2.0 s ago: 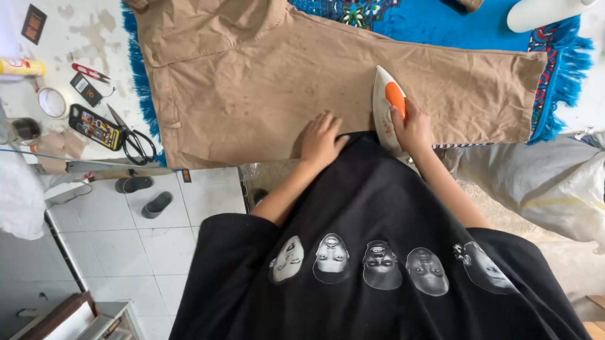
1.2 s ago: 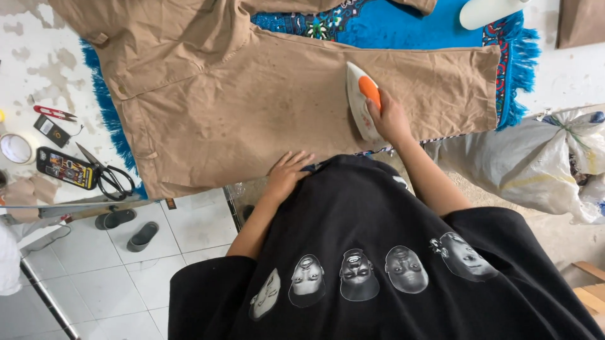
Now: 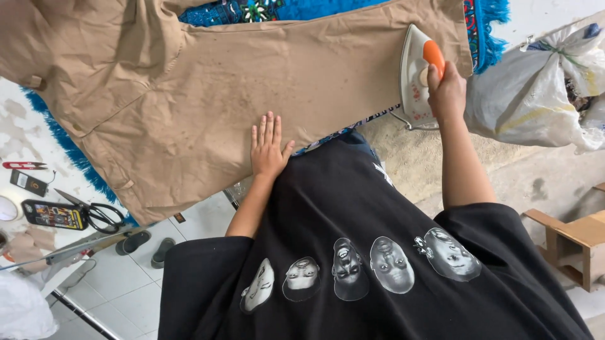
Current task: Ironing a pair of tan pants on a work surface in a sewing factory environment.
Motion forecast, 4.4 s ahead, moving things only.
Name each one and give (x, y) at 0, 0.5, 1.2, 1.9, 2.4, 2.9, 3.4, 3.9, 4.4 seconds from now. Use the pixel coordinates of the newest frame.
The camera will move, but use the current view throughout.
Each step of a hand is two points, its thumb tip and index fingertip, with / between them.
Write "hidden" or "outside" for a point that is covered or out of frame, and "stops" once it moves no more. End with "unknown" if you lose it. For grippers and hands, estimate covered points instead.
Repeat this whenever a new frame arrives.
white and orange iron: (421, 74) (377, 92) (450, 60) (446, 58) (455, 50) (459, 53) (458, 61) (460, 54) (369, 92)
tan pants: (208, 99) (208, 99) (208, 99) (210, 89) (210, 84) (198, 93) (223, 83) stops
left hand: (294, 141)/(278, 117) (293, 142)/(277, 116) (290, 109)/(280, 92) (380, 23)/(380, 13) (353, 48)/(331, 27) (302, 22)/(295, 25) (421, 9)/(410, 1) (445, 2)/outside (310, 117)/(287, 101)
right hand: (428, 64)/(440, 73) (379, 97)/(387, 94) (461, 51)/(466, 57) (450, 56)/(458, 58) (463, 46)/(468, 53) (463, 49)/(464, 50) (464, 58)/(472, 67) (465, 52)/(471, 63) (367, 106)/(368, 96)

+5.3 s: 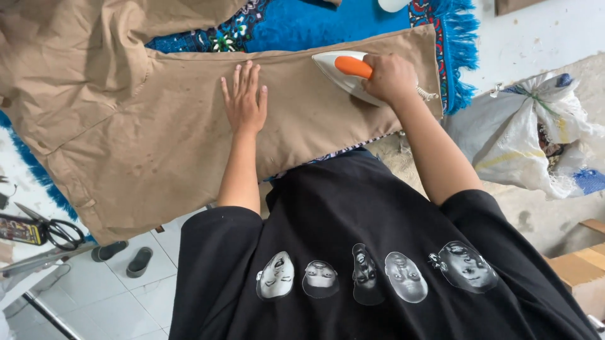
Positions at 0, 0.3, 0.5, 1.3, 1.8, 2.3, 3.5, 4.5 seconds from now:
white and orange iron: (354, 73) (363, 107) (361, 116) (422, 111) (551, 39) (533, 55) (517, 59) (517, 59)
tan pants: (184, 113) (184, 113) (184, 113) (184, 113) (184, 113) (184, 113) (179, 121) (154, 114)
left hand: (264, 85)/(258, 64) (265, 88)/(253, 65) (268, 109)/(251, 89) (279, 138)/(265, 115) (282, 137)/(266, 114) (279, 77)/(272, 57) (273, 76)/(268, 61) (212, 66)/(192, 67)
right hand: (369, 78)/(368, 73) (368, 123)/(364, 110) (366, 132)/(362, 118) (424, 123)/(429, 110) (554, 44)/(571, 45) (504, 61)/(513, 65) (416, 61)/(413, 47) (432, 29)/(440, 29)

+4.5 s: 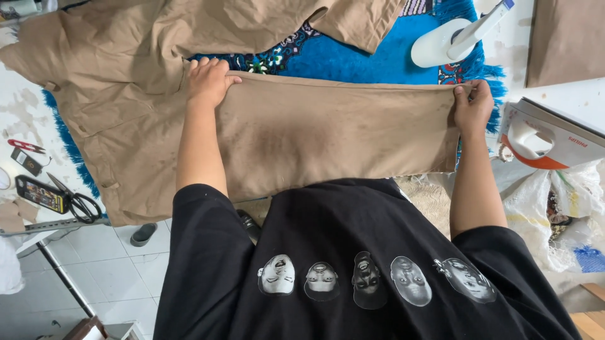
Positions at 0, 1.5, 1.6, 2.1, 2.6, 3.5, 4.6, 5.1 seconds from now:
tan pants: (180, 118) (222, 138) (222, 138) (222, 138) (226, 138) (218, 134) (218, 127) (217, 123)
left hand: (242, 79)/(223, 77) (235, 191)/(215, 178) (201, 210)/(183, 203) (233, 248)/(223, 250) (217, 191)/(220, 192) (328, 127)/(318, 107) (390, 109)/(400, 85) (391, 109)/(394, 87)
right hand: (460, 85)/(467, 87) (410, 147)/(436, 119) (412, 145)/(436, 119) (411, 147)/(436, 121) (398, 131)/(415, 108) (383, 124)/(388, 97) (426, 105)/(428, 99) (402, 119)/(423, 96)

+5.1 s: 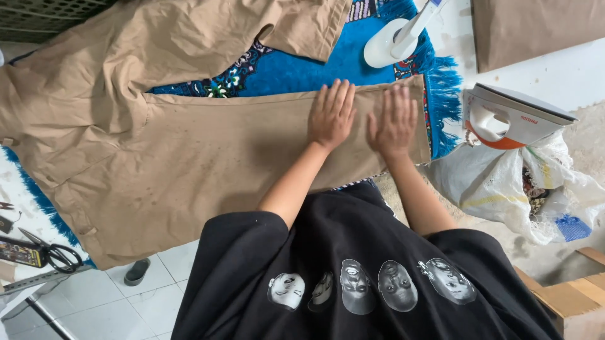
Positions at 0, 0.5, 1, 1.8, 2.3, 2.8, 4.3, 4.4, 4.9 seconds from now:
white spray bottle: (393, 42) (393, 42) (393, 42) (393, 42) (393, 42) (393, 42) (393, 42) (395, 32) (416, 175)
left hand: (357, 107)/(355, 85) (333, 119)/(327, 91) (332, 115)/(327, 89) (314, 198)/(319, 177) (314, 197)/(320, 181) (312, 203)/(317, 180) (270, 176)/(254, 155) (266, 180)/(249, 162) (268, 180)/(250, 161)
right hand: (369, 115)/(385, 90) (380, 113)/(400, 87) (383, 98)/(397, 73) (456, 156)/(499, 168) (421, 147)/(436, 150) (427, 149)/(445, 148) (368, 40)/(451, 1) (381, 20)/outside (410, 169)/(411, 150)

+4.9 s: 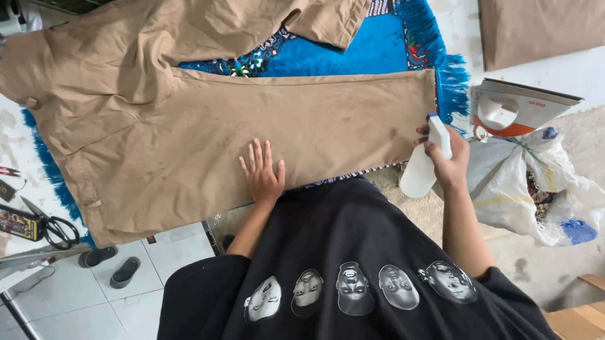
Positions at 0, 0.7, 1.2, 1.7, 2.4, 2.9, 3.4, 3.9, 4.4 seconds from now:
white and orange iron: (518, 107) (518, 107) (518, 107) (518, 107) (518, 107) (518, 107) (450, 150) (404, 141) (420, 148)
white spray bottle: (426, 161) (376, 176) (407, 186) (430, 191) (418, 36) (411, 49) (411, 49) hidden hidden
left hand: (282, 161)/(267, 142) (282, 162)/(266, 143) (282, 162)/(263, 143) (281, 162)/(263, 141) (281, 162)/(262, 142) (313, 170)/(308, 146) (327, 162)/(323, 138) (329, 155)/(319, 128) (324, 158)/(311, 131)
right hand: (424, 146)/(425, 128) (365, 177)/(363, 167) (391, 182)/(393, 174) (429, 175)/(429, 171) (408, 29)/(438, 7) (483, 132)/(519, 134) (459, 154)/(461, 155) (407, 141)/(423, 143) (425, 153)/(438, 151)

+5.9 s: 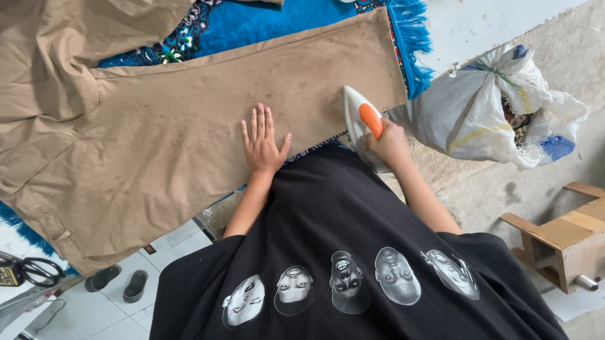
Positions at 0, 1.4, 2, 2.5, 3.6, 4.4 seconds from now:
white and orange iron: (364, 125) (374, 87) (347, 98) (320, 123) (304, 129) (288, 123)
left hand: (290, 134)/(268, 108) (290, 134)/(268, 108) (283, 139)/(262, 114) (278, 138)/(259, 114) (235, 156)/(217, 133) (210, 177)/(192, 156)
right hand: (371, 136)/(375, 128) (381, 86)/(385, 89) (356, 105)/(365, 99) (329, 138)/(332, 128) (308, 141)/(316, 133) (297, 133)/(303, 129)

